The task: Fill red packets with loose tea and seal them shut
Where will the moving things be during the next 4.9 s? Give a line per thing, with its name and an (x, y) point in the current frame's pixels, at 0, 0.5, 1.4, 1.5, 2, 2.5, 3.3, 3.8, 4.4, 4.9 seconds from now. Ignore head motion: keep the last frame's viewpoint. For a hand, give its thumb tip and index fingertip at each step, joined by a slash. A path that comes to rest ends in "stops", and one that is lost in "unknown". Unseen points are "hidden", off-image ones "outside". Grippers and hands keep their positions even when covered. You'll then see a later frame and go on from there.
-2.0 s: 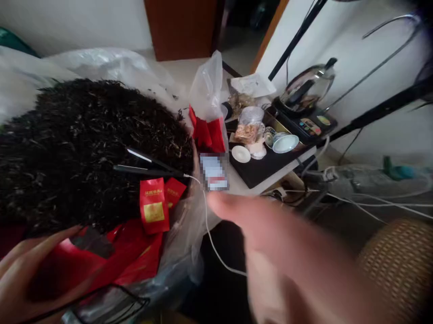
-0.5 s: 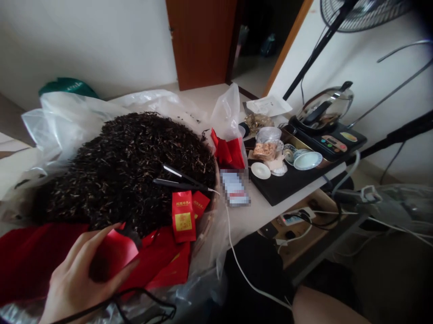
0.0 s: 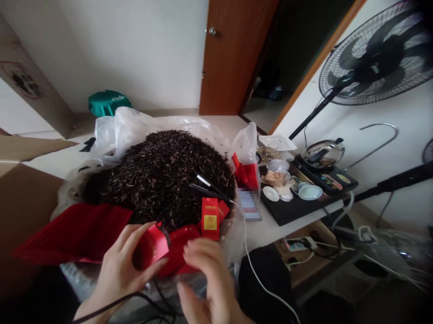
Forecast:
red tea packet with gold label: (152, 247) (140, 247) (160, 237) (160, 237) (162, 238) (156, 233) (157, 231) (156, 229) (154, 226) (154, 225)
left hand: (160, 251)/(151, 223) (143, 244)/(141, 225) (155, 237)/(157, 225) (154, 239)/(157, 228) (163, 241)/(167, 221) (158, 235)/(162, 224) (160, 231)/(158, 217) unknown
right hand: (171, 309)/(174, 270) (147, 241)/(148, 232) (157, 235)/(149, 237) (155, 237)/(147, 243) (159, 239)/(154, 246) (151, 243)/(151, 250) (269, 215)/(261, 210) (262, 211)/(254, 208) (260, 211)/(253, 209) (261, 208)/(254, 204)

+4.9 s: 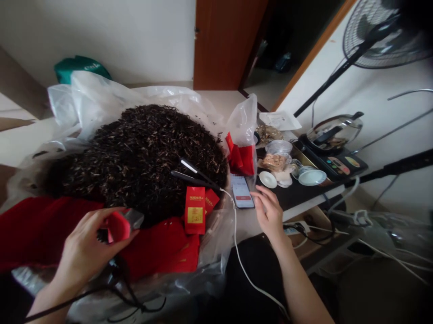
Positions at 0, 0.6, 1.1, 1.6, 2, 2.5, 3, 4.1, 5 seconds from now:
red tea packet with gold label: (120, 225) (108, 229) (110, 221) (118, 217) (118, 216) (113, 222) (111, 223) (104, 227) (114, 222)
pinch of dark loose tea leaves: hidden hidden (148, 189) (112, 199) (112, 201) (93, 210) (92, 211) hidden hidden
left hand: (130, 225)/(121, 211) (122, 235)/(110, 214) (121, 228)/(107, 208) (127, 223)/(113, 203) (126, 224)/(110, 203) (124, 225)/(103, 202) (122, 225)/(98, 202) (117, 227)/(109, 212) (118, 230)/(92, 203)
right hand: (254, 200)/(246, 195) (148, 225)/(138, 203) (141, 197)/(139, 189) (100, 205)/(110, 195) (111, 212)/(102, 200) (98, 219)/(84, 205) (97, 214)/(86, 214) (96, 220)/(104, 226) (140, 214)/(136, 200)

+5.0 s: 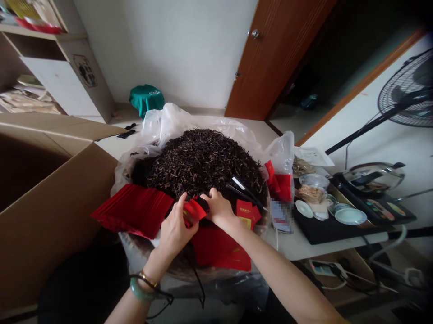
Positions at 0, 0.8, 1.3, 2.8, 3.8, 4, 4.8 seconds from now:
red tea packet with gold label: (194, 212) (192, 210) (195, 206) (186, 213) (199, 207) (201, 204) (194, 220)
left hand: (192, 218)/(184, 194) (192, 216)/(181, 189) (193, 213)/(182, 186) (194, 216)/(174, 190) (198, 211)/(190, 209) (193, 214)/(186, 209) (210, 214)/(202, 210)
right hand: (204, 210)/(200, 199) (210, 207)/(204, 200) (213, 191)/(212, 185) (193, 224)/(194, 219) (206, 187)/(210, 193) (209, 187)/(214, 193) (206, 197)/(208, 199)

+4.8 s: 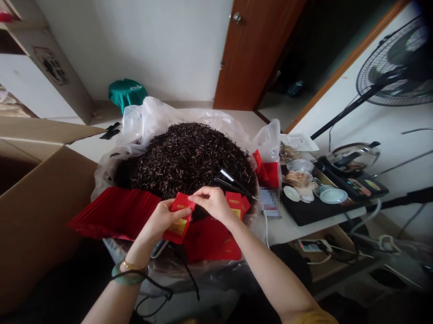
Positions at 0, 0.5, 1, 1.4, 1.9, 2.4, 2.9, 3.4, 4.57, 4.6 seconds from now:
red tea packet with gold label: (179, 219) (182, 217) (181, 215) (182, 223) (183, 226) (183, 226) (181, 226) (182, 226) (186, 225) (187, 224)
black handheld heat sealer with white cord: (233, 184) (232, 183) (210, 191) (193, 202) (192, 202) (191, 202) (191, 203) (192, 203) (201, 193) (201, 192)
left hand: (195, 211)/(189, 207) (194, 211)/(189, 205) (194, 208)/(189, 205) (196, 218)/(192, 210) (197, 221)/(189, 215) (197, 222)/(189, 216) (190, 215)/(189, 207) (191, 215)/(189, 208) (181, 201)/(187, 205) (182, 202)/(188, 202)
right hand: (191, 193)/(194, 195) (222, 186)/(225, 173) (203, 203)/(201, 182) (185, 214)/(181, 200) (186, 208)/(181, 202) (186, 209)/(181, 203) (186, 209)/(181, 204) (187, 209)/(183, 204) (188, 204)/(192, 189) (189, 204)/(192, 189)

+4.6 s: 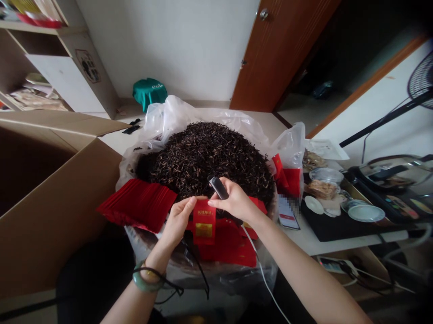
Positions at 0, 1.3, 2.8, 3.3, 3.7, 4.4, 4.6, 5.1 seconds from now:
red tea packet with gold label: (204, 222) (201, 224) (204, 214) (203, 216) (207, 216) (239, 186) (240, 186) (239, 189)
black handheld heat sealer with white cord: (223, 193) (217, 209) (218, 193) (221, 184) (226, 180) (260, 164) (261, 162) (249, 174)
red tea packet with gold label: hidden hidden hidden hidden hidden (217, 234) (216, 234) (206, 209)
left hand: (201, 201)/(206, 200) (212, 217)/(207, 212) (214, 198)/(208, 197) (210, 193)/(205, 201) (208, 189)/(209, 198) (198, 228)/(201, 228) (197, 227)/(201, 228) (193, 206)/(195, 210)
right hand: (207, 202)/(211, 189) (211, 225)/(204, 207) (211, 198)/(207, 194) (210, 196)/(214, 183) (215, 195)/(215, 185) (249, 174)/(250, 166) (250, 173)/(249, 166) (236, 186)/(238, 178)

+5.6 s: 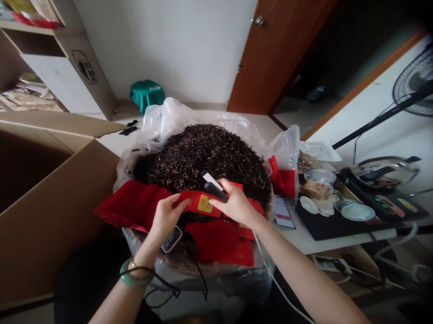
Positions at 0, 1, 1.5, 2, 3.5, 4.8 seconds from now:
black handheld heat sealer with white cord: (219, 191) (219, 189) (209, 212) (239, 169) (250, 178) (250, 178)
red tea packet with gold label: (201, 203) (206, 206) (205, 208) (205, 207) (200, 202) (192, 209)
left hand: (192, 199)/(191, 198) (197, 200)/(202, 194) (196, 198)/(198, 190) (195, 199)/(197, 197) (194, 206)/(201, 190) (193, 212)/(194, 198)
right hand: (210, 202)/(211, 190) (210, 196)/(210, 187) (212, 200)/(199, 198) (227, 174)/(233, 165) (193, 204)/(186, 205) (218, 186)/(201, 200)

